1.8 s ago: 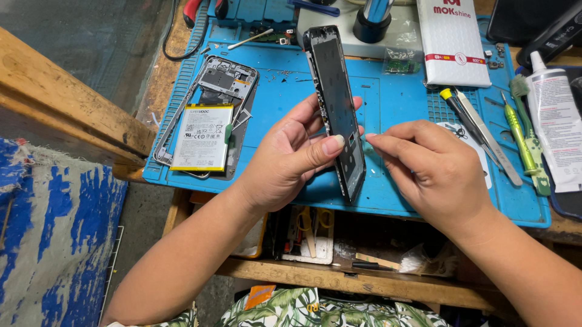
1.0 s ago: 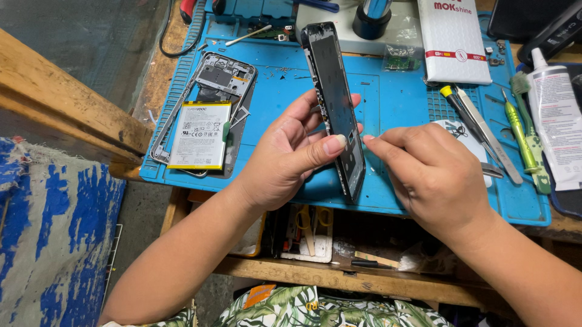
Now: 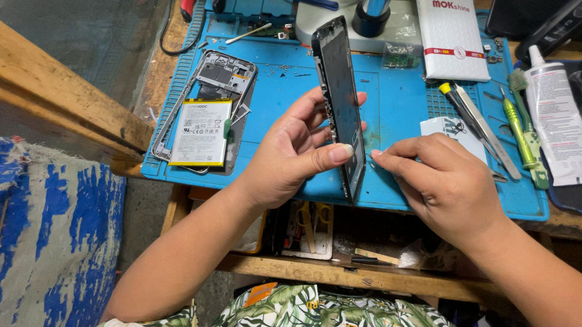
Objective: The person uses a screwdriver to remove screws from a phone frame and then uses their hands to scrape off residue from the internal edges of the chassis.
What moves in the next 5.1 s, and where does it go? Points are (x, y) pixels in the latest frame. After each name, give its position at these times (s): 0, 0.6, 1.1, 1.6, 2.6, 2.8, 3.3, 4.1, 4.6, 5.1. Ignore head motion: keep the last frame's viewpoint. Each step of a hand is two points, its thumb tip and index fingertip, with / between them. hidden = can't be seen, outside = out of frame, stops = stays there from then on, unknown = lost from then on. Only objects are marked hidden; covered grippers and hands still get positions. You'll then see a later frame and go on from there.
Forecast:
thin silver metal screwdriver: (436, 166) (442, 171) (432, 147) (428, 142) (433, 181) (430, 176) (427, 144) (426, 148) (425, 151) (425, 171)
left hand: (344, 153)/(346, 89) (352, 163)/(350, 94) (345, 169)/(330, 73) (347, 175)/(332, 85) (347, 175)/(329, 84) (346, 176)/(328, 84) (346, 178)/(330, 86) stops
right hand: (392, 172)/(374, 156) (398, 180)/(375, 160) (386, 144)/(376, 132) (381, 138)/(370, 128) (387, 197)/(364, 176) (389, 184)/(368, 168) (380, 141)/(368, 131) (380, 145)/(369, 134) (380, 152)/(368, 139) (380, 172)/(365, 157)

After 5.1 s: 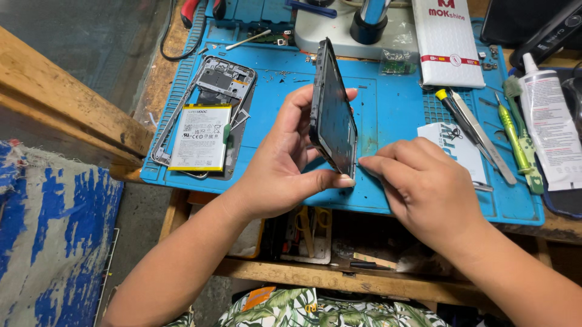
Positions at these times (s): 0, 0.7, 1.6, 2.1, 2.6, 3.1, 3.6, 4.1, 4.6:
black phone mid-frame chassis: (334, 114) (337, 163) (317, 118) (319, 119) (322, 129) (336, 185) (342, 216) (305, 124) (321, 142)
thin silver metal screwdriver: (424, 175) (426, 192) (422, 140) (421, 141) (431, 143) (434, 185) (430, 184) (462, 179) (455, 172)
left hand: (347, 184)/(331, 95) (348, 206)/(340, 111) (346, 182)/(323, 87) (348, 184)/(325, 88) (350, 188)/(329, 99) (347, 200)/(341, 128) (337, 217)/(360, 184) (324, 175)/(310, 86) (307, 161)/(340, 120)
right hand: (379, 176)/(365, 161) (384, 199)/(366, 181) (372, 133)/(365, 123) (371, 135)/(365, 125) (383, 148)/(365, 131) (384, 192)/(368, 170) (388, 189)/(370, 174) (413, 176)/(398, 162) (415, 167)/(412, 146)

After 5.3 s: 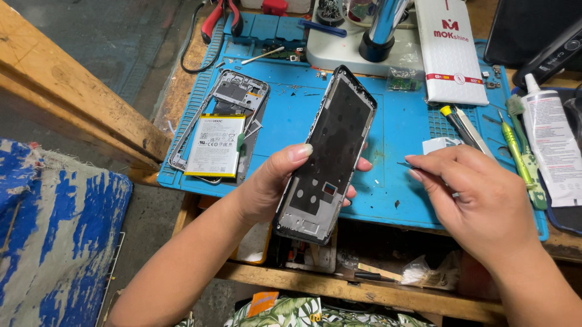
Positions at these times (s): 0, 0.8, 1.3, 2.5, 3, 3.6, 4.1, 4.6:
black phone mid-frame chassis: (327, 154) (323, 164) (326, 164) (315, 165) (305, 151) (303, 158) (308, 165) (310, 164)
thin silver metal screwdriver: (453, 179) (457, 181) (458, 184) (435, 178) (439, 165) (425, 165) (430, 165) (433, 158)
left hand: (306, 149)/(356, 144) (296, 144)/(361, 150) (300, 146)/(360, 156) (334, 265)/(356, 92) (347, 191)/(346, 118) (345, 198)/(345, 124) (350, 197)/(352, 133) (350, 197)/(349, 129)
right hand: (417, 177)/(413, 159) (420, 174)/(417, 157) (421, 178)/(418, 163) (396, 151)/(386, 153) (395, 163)/(387, 132) (374, 162)/(372, 154) (389, 170)/(371, 155) (390, 164)/(373, 153)

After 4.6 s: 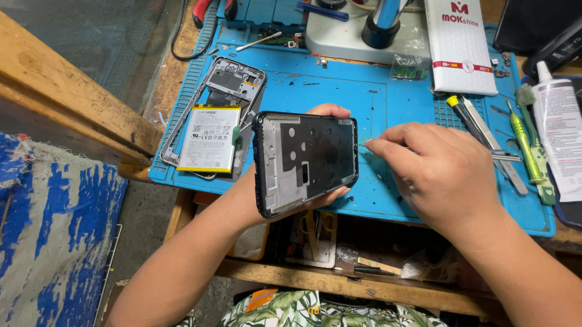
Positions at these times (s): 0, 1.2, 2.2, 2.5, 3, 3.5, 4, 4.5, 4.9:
thin silver metal screwdriver: (439, 152) (437, 166) (439, 154) (436, 154) (438, 155) (438, 157) (438, 168) stops
right hand: (392, 159)/(374, 147) (389, 172)/(372, 160) (382, 156)/(373, 142) (384, 159)/(372, 144) (390, 163)/(372, 145) (389, 163)/(372, 147) (390, 172)/(372, 158) stops

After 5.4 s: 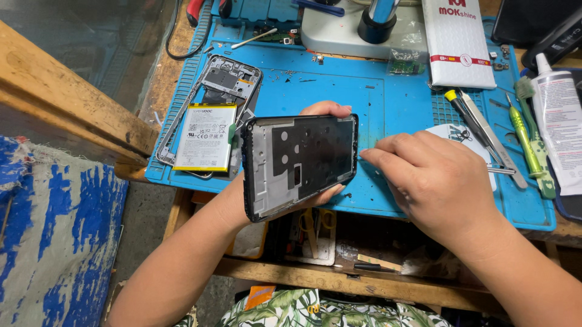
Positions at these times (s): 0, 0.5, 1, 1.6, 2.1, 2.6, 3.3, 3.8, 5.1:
black phone mid-frame chassis: (302, 163) (300, 165) (301, 165) (299, 160) (299, 161) (302, 165) (303, 168) (303, 166) (347, 192)
thin silver metal screwdriver: (436, 163) (434, 164) (437, 161) (439, 161) (438, 159) (439, 161) (438, 161) (436, 162) (520, 164)
left hand: (345, 190)/(351, 122) (344, 189)/(347, 117) (345, 190)/(345, 121) (341, 190)/(346, 135) (342, 189)/(346, 131) (341, 189)/(344, 117) (341, 187)/(348, 123) (343, 190)/(347, 124) (373, 184)/(344, 115)
right hand: (386, 168)/(369, 153) (386, 169)/(369, 153) (388, 165)/(371, 152) (390, 165)/(373, 152) (386, 163)/(372, 149) (372, 151)/(377, 146) (368, 155)/(373, 152) (372, 162)/(372, 152) (383, 276)/(406, 211)

